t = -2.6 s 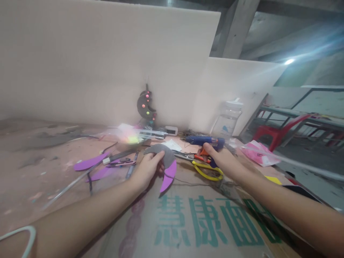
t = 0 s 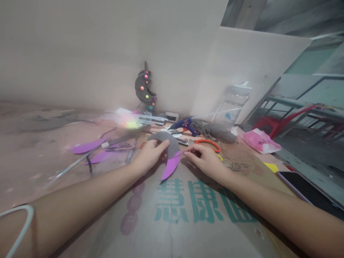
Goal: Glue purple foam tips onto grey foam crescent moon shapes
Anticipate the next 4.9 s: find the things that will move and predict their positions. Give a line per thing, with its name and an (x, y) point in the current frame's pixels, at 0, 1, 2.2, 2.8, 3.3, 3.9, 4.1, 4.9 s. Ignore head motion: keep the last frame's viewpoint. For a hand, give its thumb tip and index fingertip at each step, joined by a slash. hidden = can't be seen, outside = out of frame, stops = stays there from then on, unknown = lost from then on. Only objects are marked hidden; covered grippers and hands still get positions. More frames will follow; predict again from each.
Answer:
grey and purple foam crescent: (173, 148) (176, 151) (180, 148) (180, 149) (174, 148) stops
left hand: (171, 141)/(167, 150) (174, 143)/(169, 153) (183, 162)/(182, 161) (180, 152)/(175, 160) (174, 145)/(168, 152) stops

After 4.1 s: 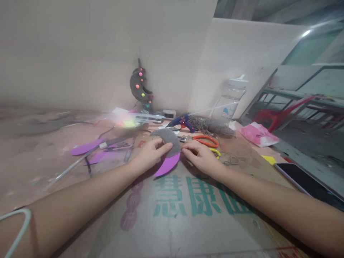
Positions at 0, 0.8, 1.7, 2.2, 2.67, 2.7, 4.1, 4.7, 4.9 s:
grey yarn strand: (182, 149) (183, 150) (190, 146) (184, 146) (185, 147) (185, 147) (184, 146) (180, 153) (185, 148)
left hand: (175, 144)/(168, 151) (173, 143)/(165, 151) (177, 147)/(167, 154) (177, 147)/(168, 155) (177, 148)/(170, 157) stops
right hand: (183, 149)/(180, 154) (179, 154)/(185, 152) (194, 137)/(192, 143) (183, 146)/(184, 153) (183, 146)/(186, 154) (183, 145)/(186, 153) (184, 145)/(185, 152) (178, 156)/(177, 155) (186, 147)/(185, 150)

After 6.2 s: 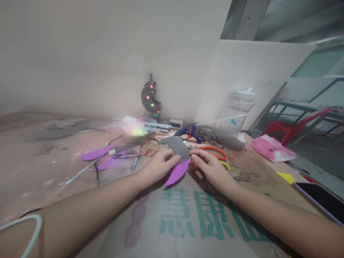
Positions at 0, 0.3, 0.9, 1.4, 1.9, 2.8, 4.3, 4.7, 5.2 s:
grey yarn strand: (191, 156) (192, 157) (193, 156) (190, 156) (190, 157) (193, 156) (190, 160) (201, 169) (201, 169)
left hand: (182, 156)/(173, 163) (184, 160)/(176, 167) (184, 169)/(185, 158) (181, 160)/(180, 152) (181, 160)/(181, 153) (184, 164)/(183, 150) (185, 162)/(178, 167) (184, 159)/(177, 163) (183, 159)/(177, 163)
right hand: (191, 155)/(187, 156) (190, 157)/(191, 164) (191, 155)/(192, 163) (191, 156)/(189, 158) (188, 158)/(189, 161) (191, 155)/(192, 161) (188, 160)/(191, 165) (207, 149)/(199, 147) unknown

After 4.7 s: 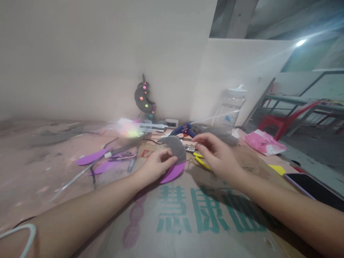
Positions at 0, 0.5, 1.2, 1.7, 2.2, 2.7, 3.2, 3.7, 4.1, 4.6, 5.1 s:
grey and purple foam crescent: (178, 154) (178, 153) (173, 146) (176, 151) (175, 150) (177, 153) stops
grey yarn strand: (197, 166) (197, 166) (184, 160) (186, 156) (185, 157) (186, 156) (188, 151) (185, 156) stops
left hand: (179, 157)/(173, 162) (178, 157)/(172, 161) (173, 148)/(169, 155) (176, 153)/(171, 159) (176, 153)/(171, 159) (177, 157)/(173, 161) (177, 152)/(170, 160) (177, 154)/(171, 161) stops

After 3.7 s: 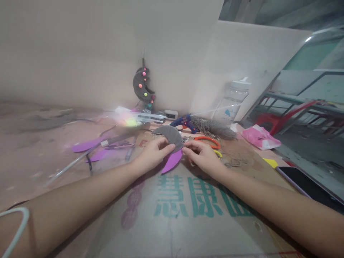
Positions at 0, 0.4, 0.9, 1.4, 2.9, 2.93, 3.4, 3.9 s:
grey and purple foam crescent: (175, 143) (177, 144) (176, 144) (175, 143) (167, 135) (166, 134) (157, 130) (160, 130)
grey yarn strand: (184, 148) (185, 147) (186, 146) (184, 148) (187, 156) (187, 156) (209, 150) (225, 194)
left hand: (177, 145)/(170, 151) (178, 147)/(171, 152) (177, 146)/(171, 153) (177, 146)/(171, 153) (171, 136)/(170, 139) (171, 136)/(169, 138) (162, 130)/(161, 132) (165, 132)/(164, 135)
right hand: (182, 149)/(180, 148) (184, 148)/(185, 154) (185, 146)/(191, 158) (183, 149)/(183, 152) (186, 157)/(187, 143) (187, 158)/(187, 144) (215, 150)/(213, 157) (236, 120)/(236, 128)

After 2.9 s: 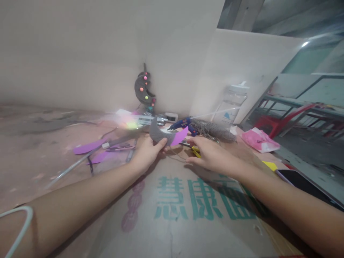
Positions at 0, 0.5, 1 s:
grey and purple foam crescent: (166, 138) (157, 133) (160, 133)
grey yarn strand: (187, 158) (209, 153) (224, 197)
left hand: (171, 139)/(169, 141) (162, 134)/(161, 135) (165, 135)/(164, 138)
right hand: (186, 161)/(187, 147) (213, 154)/(212, 160) (235, 124)/(234, 132)

